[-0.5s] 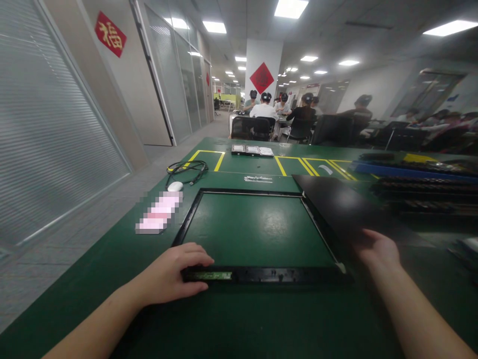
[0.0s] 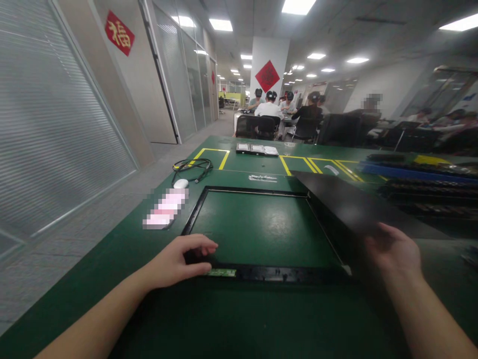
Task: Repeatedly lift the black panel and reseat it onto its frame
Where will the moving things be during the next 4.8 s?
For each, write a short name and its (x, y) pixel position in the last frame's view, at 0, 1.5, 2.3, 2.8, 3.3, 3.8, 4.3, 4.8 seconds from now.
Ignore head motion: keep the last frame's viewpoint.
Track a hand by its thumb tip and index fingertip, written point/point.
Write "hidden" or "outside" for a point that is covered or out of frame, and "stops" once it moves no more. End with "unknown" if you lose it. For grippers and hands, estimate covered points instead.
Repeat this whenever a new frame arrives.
black glossy panel: hidden (261, 225) (242, 214) (241, 213) (248, 216) (251, 220) stops
left hand: (209, 265)/(218, 249) (184, 226)/(194, 214) (172, 216)/(182, 203) (173, 217)/(181, 201) (186, 224)/(192, 210) (191, 227)/(195, 215) stops

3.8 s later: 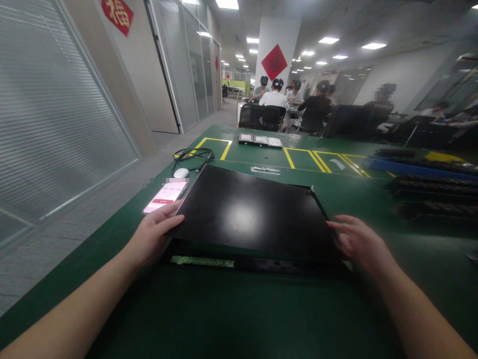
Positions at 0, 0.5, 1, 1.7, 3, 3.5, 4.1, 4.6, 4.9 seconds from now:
right hand: (338, 224)/(338, 218) (334, 225)/(332, 221) (330, 226)/(329, 223) (326, 230)/(324, 224) (324, 232)/(323, 228) (325, 232)/(323, 226) (323, 233)/(320, 229) stops

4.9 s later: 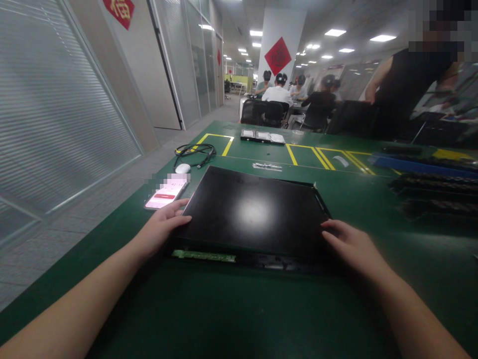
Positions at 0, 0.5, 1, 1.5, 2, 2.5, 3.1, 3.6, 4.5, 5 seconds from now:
left hand: (197, 217)/(199, 201) (196, 217)/(197, 200) (197, 217)/(198, 200) (197, 217)/(198, 201) (197, 218)/(198, 202) (197, 218)/(198, 201) (197, 217)/(199, 200) (195, 213)/(198, 198) (193, 208)/(199, 199) (194, 209)/(198, 199)
right hand: (323, 232)/(321, 228) (324, 233)/(321, 229) (326, 231)/(324, 226) (330, 229)/(327, 225) stops

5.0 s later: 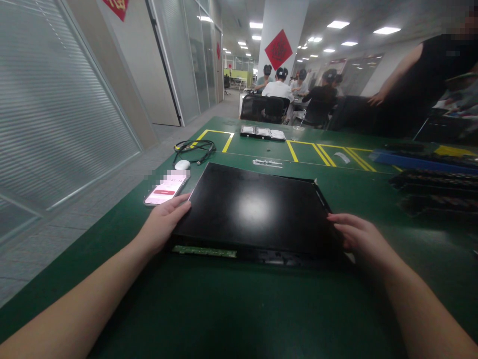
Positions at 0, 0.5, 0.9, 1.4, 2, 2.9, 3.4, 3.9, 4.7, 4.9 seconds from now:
left hand: (194, 205)/(199, 195) (195, 203)/(199, 194) (194, 203)/(198, 194) (193, 205)/(195, 193) (195, 212)/(197, 200) (196, 215)/(197, 206) stops

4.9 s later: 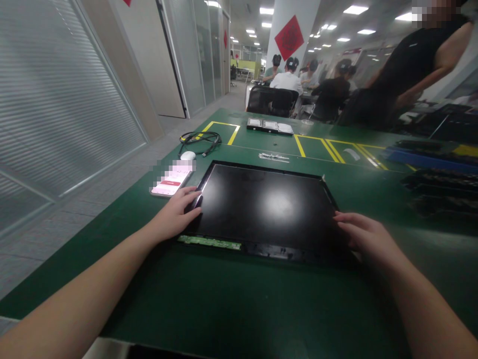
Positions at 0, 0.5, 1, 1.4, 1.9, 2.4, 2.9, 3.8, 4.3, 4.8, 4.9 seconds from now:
left hand: (201, 207)/(203, 194) (202, 207)/(202, 191) (199, 214)/(201, 196) (196, 229)/(206, 204) (197, 233)/(207, 215) (197, 232)/(207, 217) (198, 231)/(207, 210) (201, 232)/(206, 207) (200, 231)/(207, 206) (201, 231)/(208, 207) (202, 226)/(207, 206)
right hand: (337, 223)/(334, 220) (336, 223)/(334, 220) (337, 223)/(334, 220) (338, 222)/(334, 220) (337, 222)/(334, 220) (338, 223)/(334, 220) (337, 223)/(334, 220) (338, 228)/(333, 219) (341, 231)/(332, 218) unknown

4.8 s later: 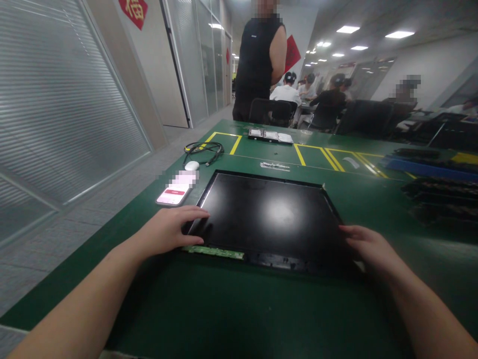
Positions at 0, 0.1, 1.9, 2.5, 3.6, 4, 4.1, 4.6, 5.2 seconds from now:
left hand: (204, 240)/(211, 216) (205, 236)/(210, 215) (194, 217)/(204, 210) (196, 217)/(203, 207) (196, 210)/(198, 197) (197, 208)/(198, 195) (196, 207)/(197, 194) (200, 211)/(196, 194) (204, 209)/(206, 195)

